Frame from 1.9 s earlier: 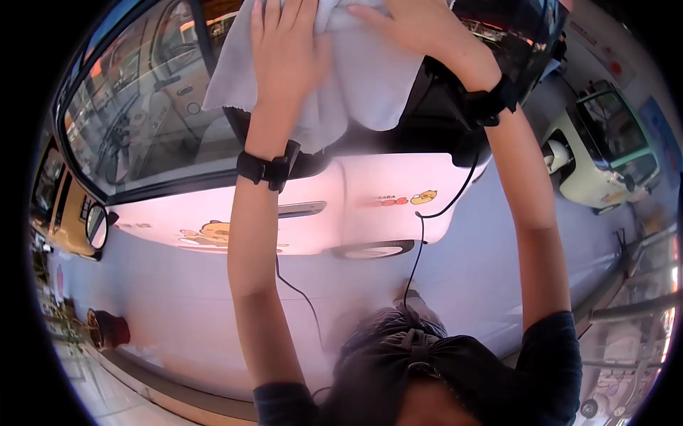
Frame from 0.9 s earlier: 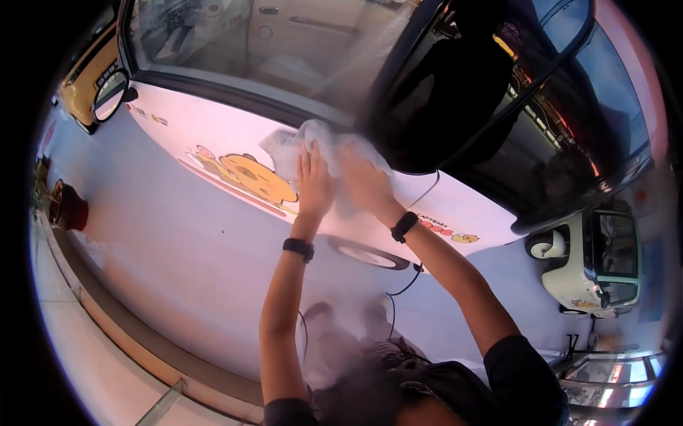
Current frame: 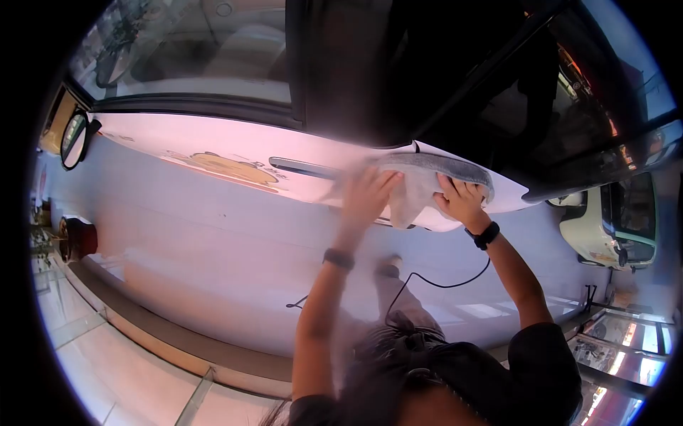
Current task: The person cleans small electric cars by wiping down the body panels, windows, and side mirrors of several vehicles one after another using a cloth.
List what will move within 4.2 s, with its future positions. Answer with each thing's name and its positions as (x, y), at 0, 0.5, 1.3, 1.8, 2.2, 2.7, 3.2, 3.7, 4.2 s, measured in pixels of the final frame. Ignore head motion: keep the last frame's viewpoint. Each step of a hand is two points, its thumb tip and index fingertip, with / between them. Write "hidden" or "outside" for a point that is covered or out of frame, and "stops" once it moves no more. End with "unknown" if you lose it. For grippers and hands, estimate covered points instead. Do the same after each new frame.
light grey cleaning cloth: (422, 186) (361, 154) (560, 310) (552, 363) (588, 328) (610, 308) (624, 273) (633, 264) (633, 261)
left hand: (382, 193)/(393, 173) (352, 177)/(340, 141) (545, 307)/(555, 303) (550, 347)/(548, 354) (590, 313)/(589, 317) (614, 297)/(614, 297) (624, 263)/(624, 262) (634, 258)/(634, 256) (633, 265)/(633, 261)
right hand: (439, 193)/(437, 181) (377, 167)/(359, 144) (560, 320)/(568, 317) (555, 373)/(557, 372) (586, 342)/(587, 342) (608, 321)/(607, 322) (625, 284)/(626, 283) (631, 266)/(634, 268) (631, 267)/(631, 264)

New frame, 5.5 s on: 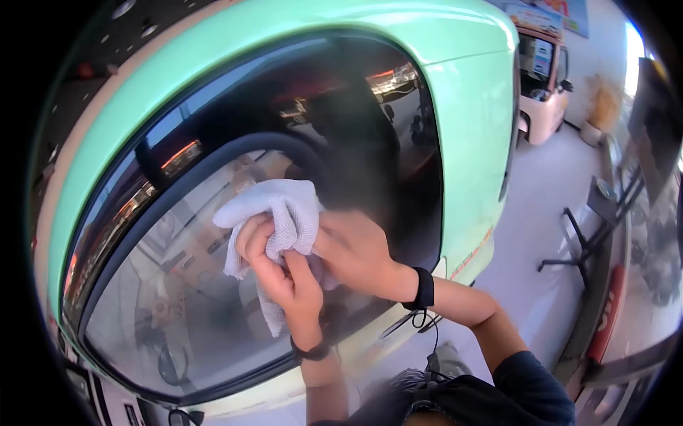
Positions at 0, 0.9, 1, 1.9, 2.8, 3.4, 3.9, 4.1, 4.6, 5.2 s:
light grey cleaning cloth: (280, 229) (497, 127) (502, 142) (329, 284) (187, 380) (257, 383) (356, 327) (372, 319) (378, 314) (243, 208)
left hand: (288, 246)/(266, 219) (527, 128)/(526, 111) (533, 141)/(531, 125) (355, 297)/(349, 272) (184, 380)/(162, 372) (273, 393)/(241, 382) (373, 361)/(355, 335) (388, 343)/(382, 320) (364, 333)/(365, 309) (240, 255)/(199, 203)
right hand: (319, 252)/(302, 229) (511, 151)/(526, 129) (514, 159)/(531, 140) (352, 297)/(358, 268) (189, 389)/(161, 381) (272, 389)/(248, 382) (387, 334)/(375, 322) (395, 339)/(396, 319) (367, 313)/(374, 286) (257, 181)/(198, 116)

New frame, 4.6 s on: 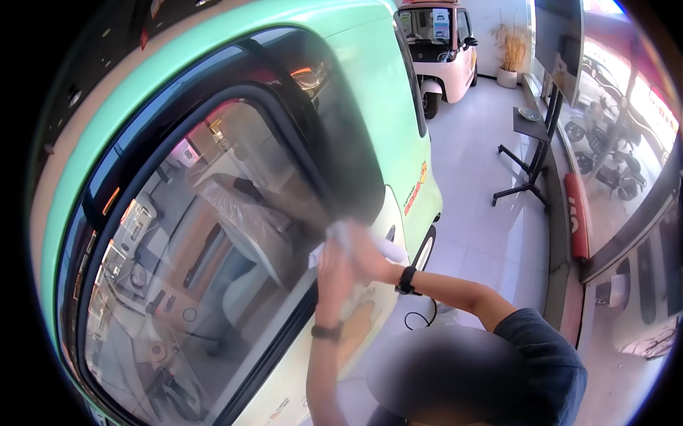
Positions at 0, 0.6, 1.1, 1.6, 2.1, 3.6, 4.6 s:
light grey cleaning cloth: (352, 245) (245, 131) (186, 173) (143, 234) (191, 328) (389, 122) (422, 119)
left hand: (346, 260)/(339, 237) (243, 167)/(221, 129) (207, 189)/(176, 152) (133, 266)/(96, 261) (197, 355)/(164, 362) (402, 131)/(393, 126) (434, 120)/(430, 113)
right hand: (344, 254)/(341, 226) (247, 125)/(221, 82) (161, 166)/(123, 159) (109, 270)/(87, 271) (175, 368)/(161, 370) (389, 125)/(387, 105) (423, 121)/(421, 108)

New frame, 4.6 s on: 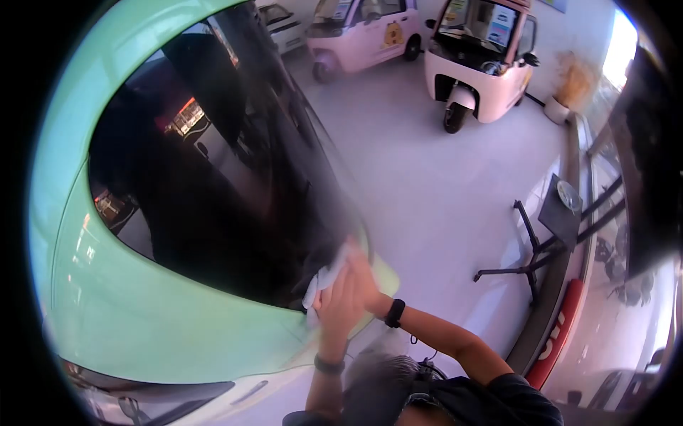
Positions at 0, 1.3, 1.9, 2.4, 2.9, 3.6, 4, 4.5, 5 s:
light grey cleaning cloth: (329, 282) (310, 69) (251, 38) (299, 197) (367, 249) (308, 43) (293, 37) (324, 85) (348, 202)
left hand: (350, 292)/(350, 273) (287, 53)/(299, 28) unknown
right hand: (338, 274)/(345, 246) (322, 127)/(309, 54) (249, 23)/outside (332, 199)/(310, 201) (380, 245)/(370, 264) (283, 23)/outside (278, 32)/outside (333, 123)/(318, 43) (364, 216)/(349, 183)

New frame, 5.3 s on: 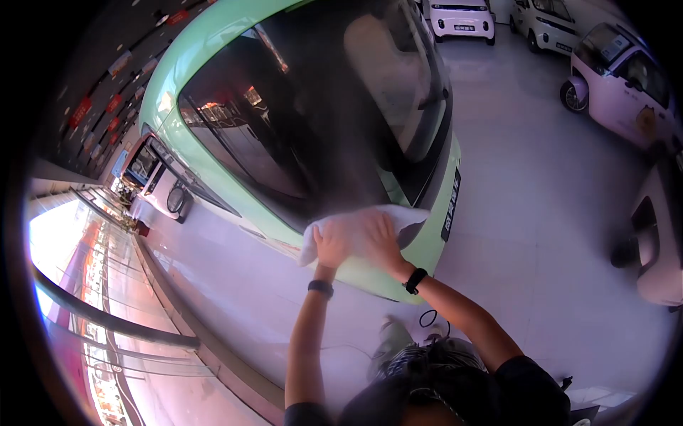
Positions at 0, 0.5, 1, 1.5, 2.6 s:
light grey cleaning cloth: (355, 230) (365, 193) (409, 185) (424, 145) (409, 121)
left hand: (347, 238)/(347, 224) (367, 211)/(354, 196) (424, 195)/(424, 174) (450, 154)/(428, 137) (435, 127)/(417, 106)
right hand: (363, 244)/(356, 224) (378, 216)/(358, 205) (433, 188)/(423, 165) (431, 140)/(427, 133) (424, 111)/(414, 95)

